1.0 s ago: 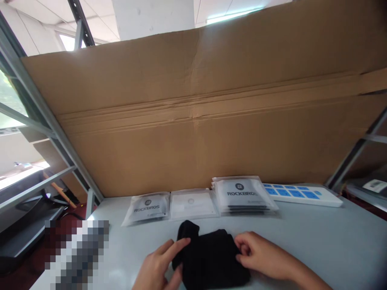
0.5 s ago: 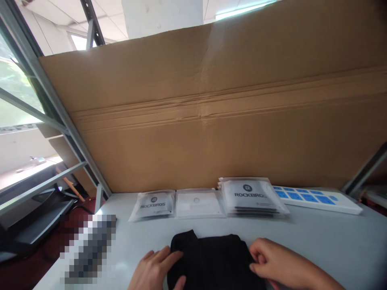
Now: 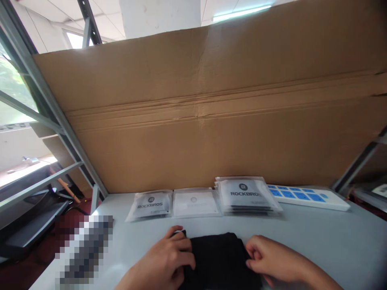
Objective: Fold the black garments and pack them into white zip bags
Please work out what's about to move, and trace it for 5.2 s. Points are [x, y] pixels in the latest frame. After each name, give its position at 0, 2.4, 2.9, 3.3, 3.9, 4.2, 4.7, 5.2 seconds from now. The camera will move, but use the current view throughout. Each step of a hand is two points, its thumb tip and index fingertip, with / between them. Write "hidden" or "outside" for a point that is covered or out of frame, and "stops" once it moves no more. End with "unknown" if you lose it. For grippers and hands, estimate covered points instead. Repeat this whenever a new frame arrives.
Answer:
black garment: [214, 261] [202, 256] [204, 255] [204, 253] [201, 250] stops
left hand: [175, 272]/[192, 277] [181, 280]/[185, 266] outside/[177, 268] [173, 241]/[180, 239] [174, 226]/[178, 224] [172, 223]/[175, 225] [172, 220]/[173, 226] [176, 231]/[177, 226]
right hand: [253, 269]/[255, 266] [234, 261]/[230, 257] [249, 282]/[239, 270] [233, 238]/[226, 234] [231, 225]/[228, 222] [231, 225]/[228, 222] [231, 225]/[228, 222] [230, 222]/[230, 224]

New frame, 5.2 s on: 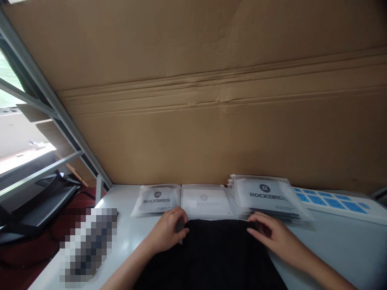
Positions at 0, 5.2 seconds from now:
black garment: [213, 256] [229, 259]
left hand: [185, 232]/[186, 226] outside/[225, 265]

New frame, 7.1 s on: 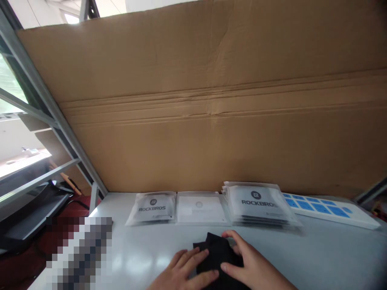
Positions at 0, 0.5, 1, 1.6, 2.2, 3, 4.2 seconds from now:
black garment: [219, 260] [232, 262] [250, 279] [235, 237] [228, 236] [229, 254] hidden
white ROCKBROS zip bag: [201, 208] [201, 215] [188, 254] [191, 251] [200, 253] [202, 256] [203, 265]
left hand: outside/[219, 274] [198, 248]/[207, 229] [183, 255]/[177, 269] [201, 245]/[205, 256] [211, 240]/[205, 252] [211, 286]/[217, 241] outside/[218, 247]
right hand: [225, 265]/[218, 236] [244, 267]/[224, 242] outside/[243, 269] [238, 226]/[231, 215] [230, 231]/[229, 218] [225, 264]/[210, 232] [220, 286]/[212, 289]

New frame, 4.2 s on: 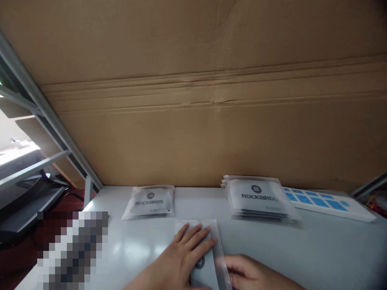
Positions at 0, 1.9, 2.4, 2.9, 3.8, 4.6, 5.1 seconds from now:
white ROCKBROS zip bag: [201, 259] [197, 255] [208, 270] [201, 254] [206, 230] [267, 188] [258, 188]
right hand: [218, 281]/[210, 283] [213, 257]/[221, 261] [221, 233]/[229, 244] [226, 279]/[219, 275] [224, 241]/[215, 222] [278, 196]/[288, 187] [250, 196]/[247, 180]

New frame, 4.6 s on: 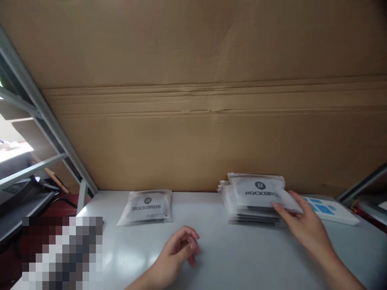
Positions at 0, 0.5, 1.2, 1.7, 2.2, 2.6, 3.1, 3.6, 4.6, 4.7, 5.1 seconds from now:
white ROCKBROS zip bag: [261, 193] [253, 193] [249, 196] [255, 195] stops
white ROCKBROS zip bag: [147, 207] [147, 207] [147, 207] [147, 207] [147, 207] [147, 207] [148, 207] [153, 211] [210, 259] [214, 265] [207, 266]
left hand: [198, 244]/[197, 242] [206, 256]/[202, 259] [203, 273]/[206, 274] [202, 269]/[205, 273] [192, 265]/[199, 243] [171, 227]/[180, 220] [140, 199]/[135, 192] [149, 206]/[140, 190] [188, 258]/[190, 245] [194, 274]/[198, 260] [196, 265]/[198, 251]
right hand: [272, 201]/[281, 192] [245, 201]/[243, 186] [239, 197]/[237, 186] [222, 244]/[213, 235] [217, 252]/[209, 236] [218, 251]/[209, 236] [217, 251]/[209, 236] [217, 250]/[209, 235] [220, 240]/[212, 223] [219, 243]/[212, 226] [221, 252]/[225, 256]

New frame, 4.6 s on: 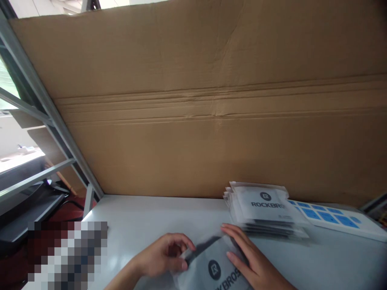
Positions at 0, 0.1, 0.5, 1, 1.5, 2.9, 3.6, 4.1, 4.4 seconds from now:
white ROCKBROS zip bag: [216, 272] [221, 280] [214, 281] [212, 282] [210, 286] outside [210, 289] outside outside
left hand: [193, 271]/[195, 256] [199, 289]/[203, 273] [201, 280]/[203, 263] [210, 280]/[189, 286] [210, 273]/[196, 287] [196, 245]/[190, 258] [192, 235]/[189, 248] [197, 242]/[196, 256] [200, 248]/[202, 261]
right hand: [227, 252]/[218, 232] [226, 255]/[218, 235] [228, 266]/[233, 270] [230, 281]/[229, 283] [224, 288]/outside unknown

